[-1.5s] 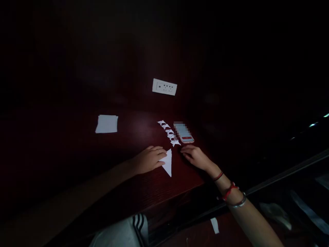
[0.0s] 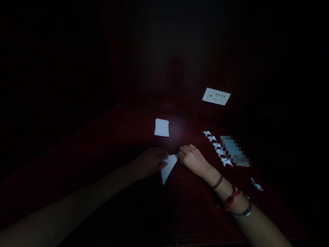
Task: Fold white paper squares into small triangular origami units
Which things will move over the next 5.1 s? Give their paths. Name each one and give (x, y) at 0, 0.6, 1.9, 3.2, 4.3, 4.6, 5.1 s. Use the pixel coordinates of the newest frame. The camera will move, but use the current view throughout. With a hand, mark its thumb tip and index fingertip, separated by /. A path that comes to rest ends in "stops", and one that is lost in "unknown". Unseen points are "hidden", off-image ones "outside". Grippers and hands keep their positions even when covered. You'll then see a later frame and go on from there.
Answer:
left hand: (168, 164)/(170, 160) (167, 163)/(170, 160) (165, 160)/(163, 155) (166, 159)/(168, 160) (168, 156)/(168, 158) (164, 152)/(164, 155) (165, 153)/(167, 154)
right hand: (180, 157)/(181, 159) (180, 158)/(180, 157) (173, 160)/(171, 158) (175, 160)/(173, 162) (178, 161)/(177, 163) (186, 159)/(186, 161) (178, 158)/(176, 159)

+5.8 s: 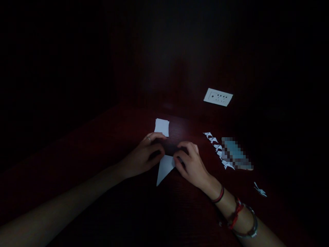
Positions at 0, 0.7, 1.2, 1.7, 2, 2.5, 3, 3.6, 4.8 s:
folded white paper triangle: (165, 167) (166, 166) (170, 158) (172, 151) (171, 145) (172, 150) (172, 150) (175, 153) (170, 172)
left hand: (163, 154)/(164, 156) (167, 155)/(169, 157) (166, 156)/(171, 156) (162, 152)/(167, 152) (157, 146)/(162, 140) (163, 151)/(166, 149) (166, 152)/(168, 154) (164, 153)/(166, 154) (165, 173)/(172, 168)
right hand: (178, 159)/(174, 159) (175, 159)/(173, 156) (176, 157)/(173, 154) (184, 155)/(179, 154) (185, 154)/(181, 153) (184, 154)/(180, 154) (179, 155)/(176, 155) (183, 150)/(181, 150) (183, 167)/(182, 160)

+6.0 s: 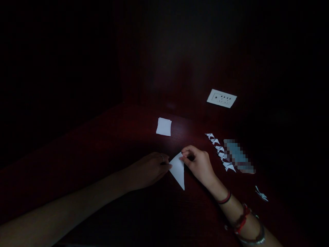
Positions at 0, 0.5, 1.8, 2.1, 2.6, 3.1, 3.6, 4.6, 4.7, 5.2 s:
folded white paper triangle: (178, 169) (177, 173) (175, 173) (176, 172) (176, 173) (175, 172) (175, 170) (176, 163) (175, 163) (175, 160)
left hand: (169, 169)/(173, 168) (157, 171)/(173, 172) stops
right hand: (183, 157)/(181, 153) (178, 165)/(172, 166) (180, 166)/(170, 165) (179, 166)/(171, 164) (179, 168)/(171, 167) (178, 166)/(171, 164) (178, 164)/(171, 163) (181, 157)/(175, 153) (180, 156)/(176, 151) (178, 152)/(175, 152)

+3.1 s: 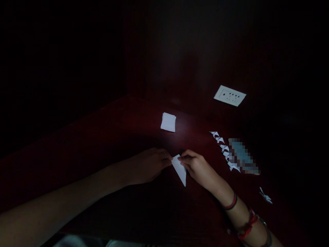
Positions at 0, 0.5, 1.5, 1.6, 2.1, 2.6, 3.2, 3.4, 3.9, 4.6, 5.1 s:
folded white paper triangle: (180, 168) (180, 167) (181, 160) (181, 159) (180, 157) (176, 158) (177, 158) (178, 158) (177, 157) (183, 162) (182, 161)
left hand: (164, 167)/(175, 165) (165, 166)/(175, 164) (164, 166)/(177, 162) (163, 165)/(177, 162) (162, 166)/(177, 162) (161, 165)/(178, 160) (162, 166)/(178, 162) (161, 166)/(177, 162) (161, 165)/(177, 161) (171, 160)/(177, 160) (170, 160)/(178, 157)
right hand: (184, 163)/(176, 161) (184, 161)/(176, 160) (187, 153)/(181, 149) (186, 153)/(181, 148) (183, 148)/(180, 149) (177, 157)/(173, 155) (177, 157)/(172, 156) (178, 156)/(172, 154) (178, 156)/(172, 155) (184, 156)/(177, 157) (190, 158)/(184, 160)

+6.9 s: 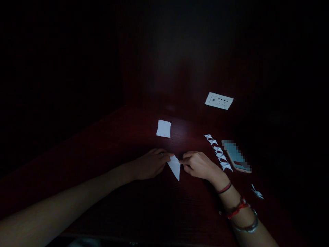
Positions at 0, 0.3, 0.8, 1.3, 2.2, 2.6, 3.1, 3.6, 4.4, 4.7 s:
folded white paper triangle: (175, 166) (176, 166) (175, 166) (177, 163) (177, 160) (177, 161) (179, 161) (179, 162) (178, 160) (175, 160)
left hand: (164, 164)/(175, 158) (164, 164)/(175, 158) (164, 165)/(174, 161) (164, 165)/(173, 161) (167, 167)/(176, 164) (168, 167)/(175, 165) (168, 167)/(177, 166) (168, 168)/(177, 166) (168, 167)/(176, 164) (167, 166)/(174, 161)
right hand: (185, 166)/(179, 165) (189, 162)/(181, 160) (181, 161)/(173, 159) (189, 164)/(183, 167) (181, 158)/(181, 149) (182, 159)/(181, 152) (183, 154)/(182, 150) (185, 152)/(182, 150) (184, 154)/(183, 153) (181, 159)/(179, 157)

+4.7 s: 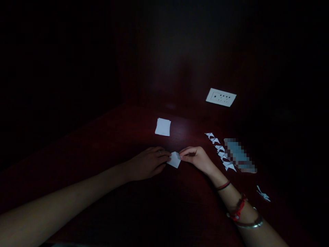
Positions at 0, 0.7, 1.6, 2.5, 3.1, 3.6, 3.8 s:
right hand: (180, 158)/(179, 157) (182, 160)/(175, 160) (184, 161)/(175, 162) (183, 161)/(174, 162) (182, 162)/(174, 162) (181, 161)/(173, 159) (182, 160)/(174, 158)

